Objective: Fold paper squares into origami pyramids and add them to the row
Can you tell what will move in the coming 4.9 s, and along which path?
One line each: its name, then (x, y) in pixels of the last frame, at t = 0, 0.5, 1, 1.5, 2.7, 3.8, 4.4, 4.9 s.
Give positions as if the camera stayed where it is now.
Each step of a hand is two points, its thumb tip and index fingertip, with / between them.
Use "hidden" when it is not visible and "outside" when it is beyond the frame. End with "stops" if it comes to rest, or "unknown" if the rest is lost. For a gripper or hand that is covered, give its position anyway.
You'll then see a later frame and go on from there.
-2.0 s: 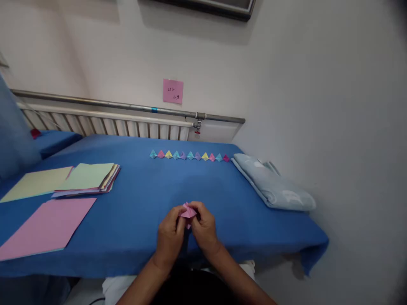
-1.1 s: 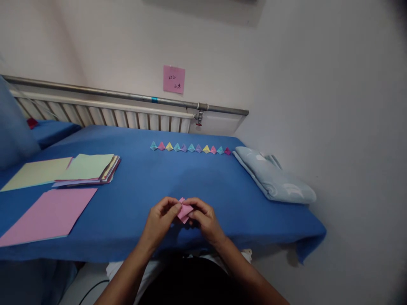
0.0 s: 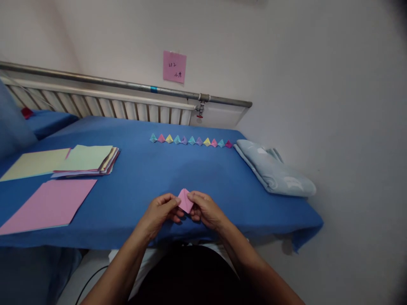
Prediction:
small folded pink origami paper: (185, 201) (182, 212) (180, 212) (176, 210) (171, 207) (179, 219) (180, 220) (174, 209)
left hand: (183, 198)/(181, 205) (183, 203)/(185, 204) (180, 208)/(180, 201) (173, 200)/(173, 198) (166, 201)/(165, 201) (173, 212)/(174, 212) (173, 213)/(173, 212) (171, 204)/(170, 205)
right hand: (186, 194)/(189, 201) (183, 205)/(186, 212) (179, 208)/(180, 215) (184, 215)/(182, 204) (192, 199)/(189, 200) (188, 206)/(188, 201) (192, 207)/(191, 202) (194, 207)/(191, 204)

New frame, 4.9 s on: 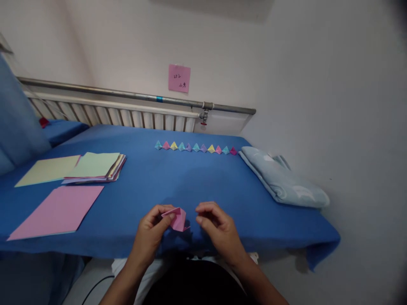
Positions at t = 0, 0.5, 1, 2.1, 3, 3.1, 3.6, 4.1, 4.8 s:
small folded pink origami paper: (178, 219) (181, 223) (185, 232) (184, 228) (182, 230) (182, 230) (184, 232) (184, 232) (179, 219)
left hand: (175, 213)/(175, 213) (183, 221)/(180, 225) (187, 229)/(188, 231) (183, 219)/(180, 217) (181, 219)/(178, 215) (181, 219)/(179, 215) (184, 222)/(180, 219) (181, 219)/(178, 220) (173, 209)/(169, 214)
right hand: (199, 217)/(196, 214) (190, 230)/(183, 221) (188, 234)/(185, 218) (187, 224)/(183, 216) (188, 221)/(182, 220) (189, 221)/(182, 221) (188, 222)/(182, 222) (187, 220)/(181, 221) (187, 229)/(186, 233)

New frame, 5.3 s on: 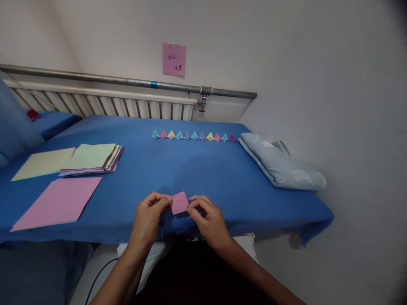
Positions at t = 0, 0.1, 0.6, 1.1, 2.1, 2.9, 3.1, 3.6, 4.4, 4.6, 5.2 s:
small folded pink origami paper: (180, 202) (180, 202) (180, 201) (181, 202) (182, 205) (187, 205) (187, 204) (187, 207) (183, 205) stops
left hand: (172, 197)/(169, 201) (173, 196)/(169, 200) (174, 197)/(170, 201) (174, 197)/(169, 203) (173, 203)/(177, 201) (184, 209)/(189, 205) (182, 209)/(189, 203) (176, 211)/(188, 202) (170, 214)/(185, 205) (167, 219)/(186, 212) (190, 221)/(191, 202)
right hand: (191, 207)/(189, 213) (191, 206)/(190, 212) (191, 203)/(192, 210) (192, 202)/(193, 208) (193, 203)/(186, 206) (192, 208)/(186, 208) (191, 211)/(185, 209) (203, 221)/(188, 208) (195, 228)/(186, 208) (202, 225)/(186, 209) (200, 223)/(186, 208)

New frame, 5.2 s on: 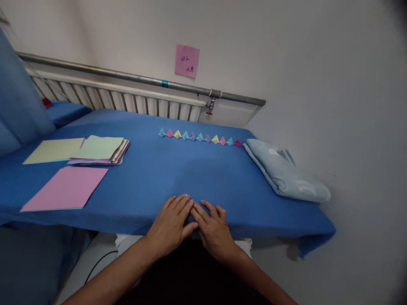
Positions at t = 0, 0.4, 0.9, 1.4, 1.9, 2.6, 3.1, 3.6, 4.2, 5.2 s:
left hand: (191, 220)/(193, 202) (182, 220)/(183, 202) (180, 218)/(186, 207) (180, 203)/(187, 206) (180, 213)/(189, 208) (183, 211)/(186, 211) (183, 208)/(185, 209) (182, 209)/(185, 209) (185, 203)/(184, 206) (186, 203)/(182, 210)
right hand: (201, 224)/(188, 208) (201, 225)/(187, 208) (200, 225)/(187, 207) (203, 225)/(189, 207) (191, 222)/(188, 209) (192, 215)/(189, 210) (194, 212)/(190, 209) (195, 211)/(191, 211) (196, 207)/(194, 210) (199, 205)/(199, 209)

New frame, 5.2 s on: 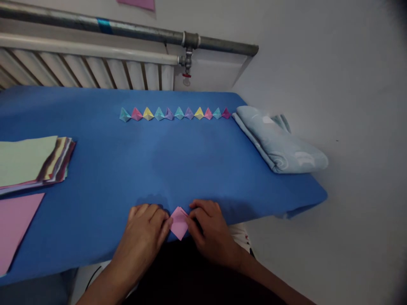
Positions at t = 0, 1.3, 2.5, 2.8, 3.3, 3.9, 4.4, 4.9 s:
small folded pink origami paper: (179, 223) (179, 223) (182, 222) (181, 222) (180, 224) (180, 227) (177, 240) (176, 241)
left hand: (171, 218)/(167, 225) (168, 216)/(164, 223) (167, 235)/(183, 221) (168, 235)/(182, 222) (159, 239)/(179, 224) (169, 263)/(169, 263) (179, 254)/(179, 250) (169, 247)/(177, 239)
right hand: (189, 217)/(189, 221) (190, 215)/(193, 221) (196, 214)/(191, 214) (188, 215)/(187, 211) (187, 216)/(184, 211) (190, 224)/(185, 220) (184, 236)/(189, 240) (181, 242)/(175, 244)

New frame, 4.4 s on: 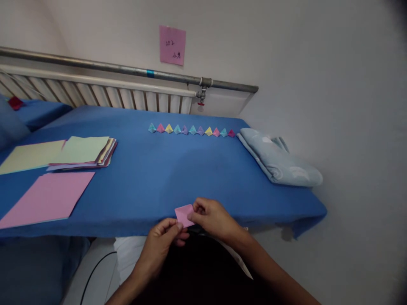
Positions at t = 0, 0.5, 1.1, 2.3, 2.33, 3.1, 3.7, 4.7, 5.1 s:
small folded pink origami paper: (185, 215) (186, 210) (184, 207) (186, 208) (186, 208) (185, 204) stops
left hand: (186, 222)/(185, 225) (180, 213)/(186, 210) (177, 213)/(184, 211) (177, 214)/(186, 209) (177, 214)/(186, 209) (179, 209)/(184, 207) (177, 205)/(175, 209) stops
right hand: (190, 214)/(194, 217) (189, 210)/(185, 211) (190, 209)/(181, 203) (192, 213)/(190, 212) (193, 212)/(190, 212) (193, 207)/(192, 211) (192, 203)/(194, 209) stops

